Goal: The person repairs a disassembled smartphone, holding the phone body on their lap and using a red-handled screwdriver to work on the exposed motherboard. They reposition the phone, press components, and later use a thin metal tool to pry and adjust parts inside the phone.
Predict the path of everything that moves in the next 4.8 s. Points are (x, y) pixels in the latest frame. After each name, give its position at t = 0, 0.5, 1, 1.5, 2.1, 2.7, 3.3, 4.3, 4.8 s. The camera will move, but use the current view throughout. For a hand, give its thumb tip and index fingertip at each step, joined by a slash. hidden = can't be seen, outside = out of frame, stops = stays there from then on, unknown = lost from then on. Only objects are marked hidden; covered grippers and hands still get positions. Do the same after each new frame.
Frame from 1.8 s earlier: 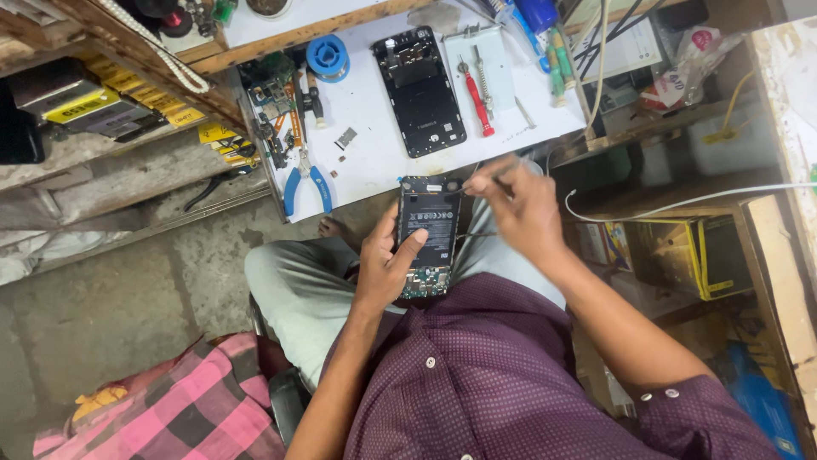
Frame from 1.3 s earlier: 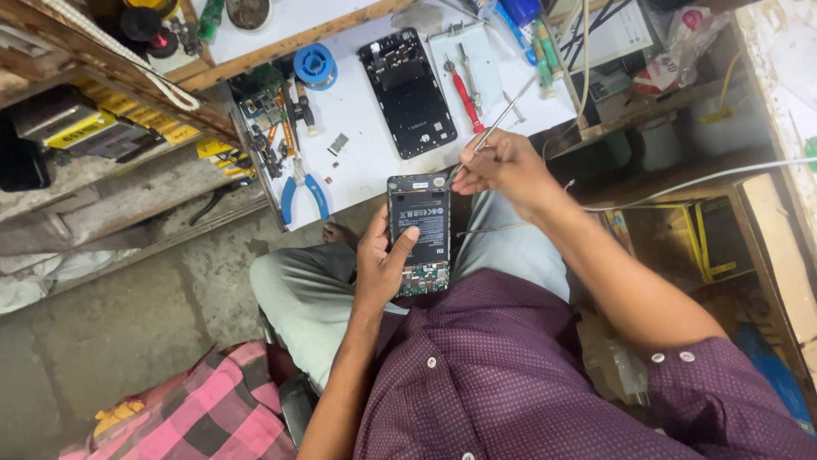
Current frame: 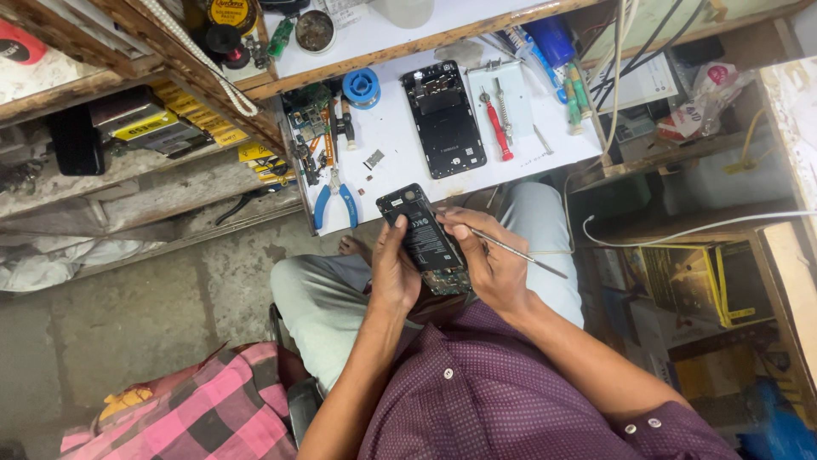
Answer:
opened smartphone body with exposed battery: (425, 240) (425, 239) (424, 239) (429, 241) (428, 240) (427, 242) (457, 248) (485, 287) (484, 297)
thin metal pry tool: (503, 245) (498, 244) (478, 246) (514, 195) (511, 197) (509, 195) (542, 203) (561, 243) (548, 257)
left hand: (401, 220)/(409, 208) (403, 221)/(410, 212) (407, 225)/(410, 211) (408, 225)/(412, 209) (407, 224)/(410, 207) (405, 224)/(407, 205) (436, 234)/(443, 218) (483, 267)/(474, 235) (488, 281)/(477, 257)
right hand: (459, 225)/(449, 212) (456, 221)/(449, 207) (448, 223)/(446, 210) (475, 194)/(459, 193) (476, 193)/(460, 195) (476, 191)/(458, 197) (506, 203)/(491, 205) (524, 243)/(514, 247) (522, 253)/(508, 256)

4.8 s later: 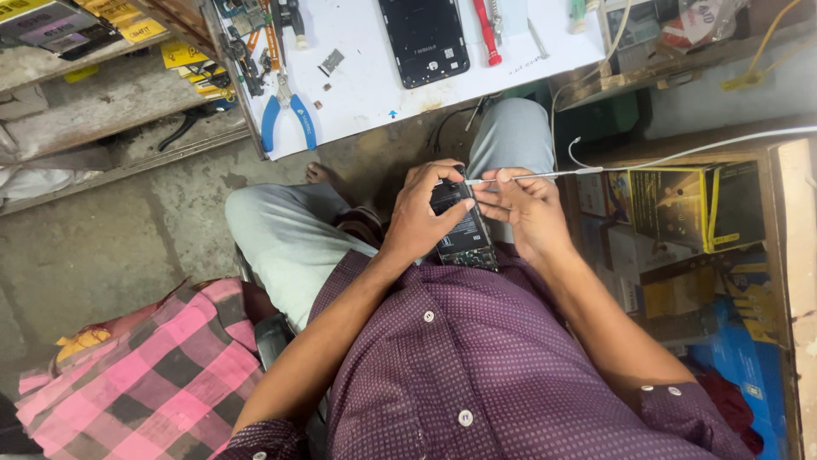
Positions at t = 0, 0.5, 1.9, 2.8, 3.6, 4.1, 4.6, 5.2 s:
thin metal pry tool: (534, 176) (528, 180) (525, 192) (522, 223) (523, 201) (526, 212) (524, 225) (517, 232)
left hand: (468, 204)/(456, 178) (454, 187)/(453, 180) (455, 188)/(444, 183) (454, 184)/(444, 181) stops
right hand: (505, 173)/(490, 176) (500, 177)/(484, 180) (493, 190)/(476, 192) (488, 209)/(477, 200) (493, 193)/(476, 195) (491, 202)/(478, 196) (488, 212)/(477, 201) (480, 217)/(474, 206)

